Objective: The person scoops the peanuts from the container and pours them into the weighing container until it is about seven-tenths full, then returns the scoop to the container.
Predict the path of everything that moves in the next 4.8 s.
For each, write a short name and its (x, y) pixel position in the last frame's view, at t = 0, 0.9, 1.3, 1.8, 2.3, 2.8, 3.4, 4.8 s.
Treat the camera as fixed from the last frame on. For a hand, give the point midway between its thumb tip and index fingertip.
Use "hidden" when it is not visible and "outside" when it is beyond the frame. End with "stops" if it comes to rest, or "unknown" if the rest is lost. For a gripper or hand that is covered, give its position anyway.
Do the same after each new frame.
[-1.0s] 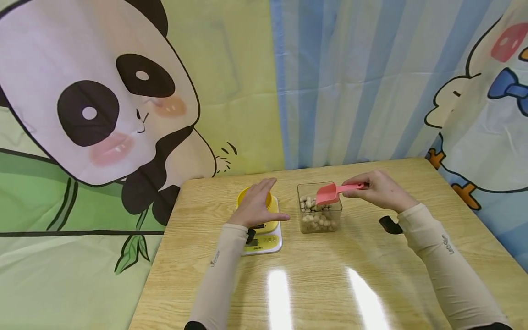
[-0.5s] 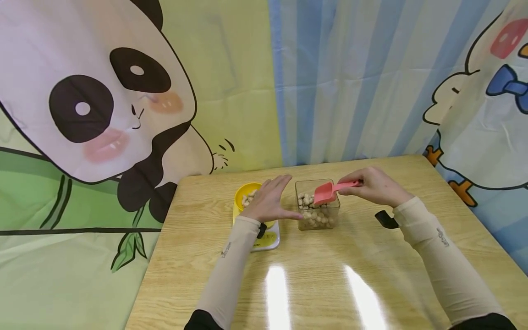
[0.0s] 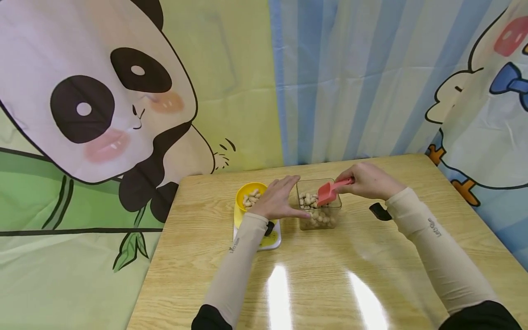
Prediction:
pink plastic scoop: (332, 191) (330, 196) (326, 196) (327, 199) (326, 196) stops
right hand: (334, 191) (331, 196) (329, 197) (327, 202) (328, 197) stops

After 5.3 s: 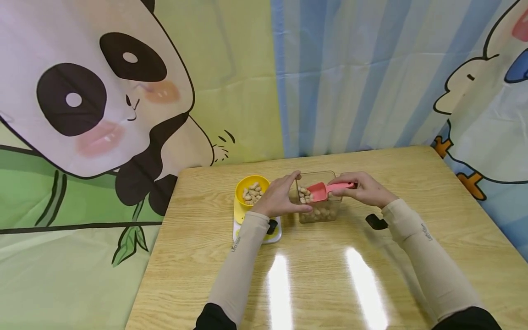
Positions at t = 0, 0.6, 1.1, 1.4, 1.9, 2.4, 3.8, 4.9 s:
pink plastic scoop: (325, 190) (324, 189) (327, 185) (324, 188) (327, 187) (328, 185) (330, 185) (324, 175)
small scoopful of peanuts: hidden hidden hidden hidden hidden (309, 191) (310, 191) (304, 180)
right hand: (329, 190) (329, 189) (332, 185) (330, 188) (332, 187) (335, 184) (337, 185) (332, 176)

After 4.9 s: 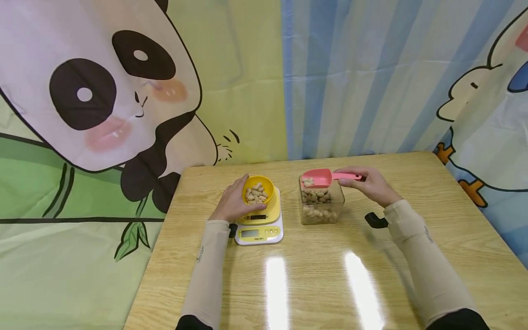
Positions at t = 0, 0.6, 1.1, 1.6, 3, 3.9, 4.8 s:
pink plastic scoop: (328, 177) (290, 171) (270, 185) (273, 183) (335, 183) (330, 190) (330, 190)
small scoopful of peanuts: (308, 182) (272, 178) (258, 193) hidden hidden hidden hidden
right hand: (336, 177) (297, 172) (272, 187) (273, 184) (340, 183) (331, 192) (331, 192)

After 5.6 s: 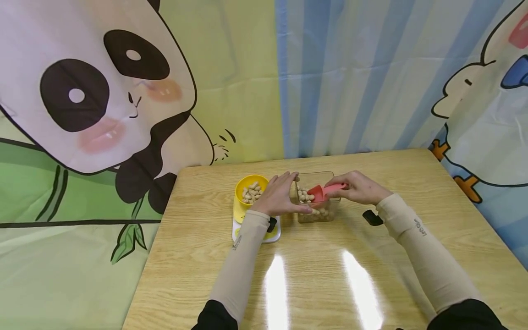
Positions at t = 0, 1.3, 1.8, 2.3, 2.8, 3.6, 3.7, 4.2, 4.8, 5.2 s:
pink plastic scoop: (323, 192) (319, 188) (319, 188) (324, 187) (326, 186) (330, 182) (330, 181) (329, 173) (305, 164) (286, 161)
heaped scoopful of peanuts: hidden (303, 190) (302, 191) (306, 188) (308, 187) (312, 183) (312, 182) (310, 173) (286, 165) (267, 164)
left hand: (304, 191) (304, 191) (303, 191) (297, 188) (280, 183) (247, 191) stops
right hand: (325, 194) (324, 187) (323, 187) (329, 187) (331, 187) (338, 182) (338, 181) (338, 174) (313, 165) (293, 161)

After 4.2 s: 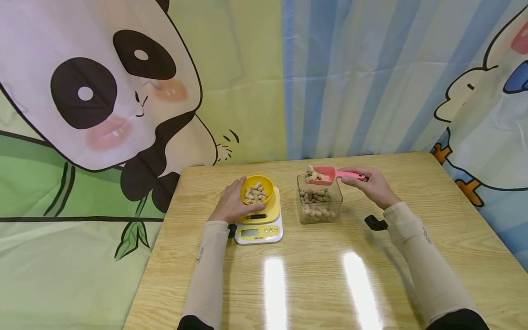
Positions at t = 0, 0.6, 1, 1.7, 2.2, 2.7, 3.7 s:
pink plastic scoop: (332, 174) (309, 164) (290, 162) (269, 170) (274, 177) (276, 178) (311, 175)
heaped scoopful of peanuts: (314, 174) (290, 165) (271, 164) (253, 174) (260, 183) hidden hidden
right hand: (341, 175) (316, 165) (297, 162) (274, 170) (276, 176) (278, 177) (318, 174)

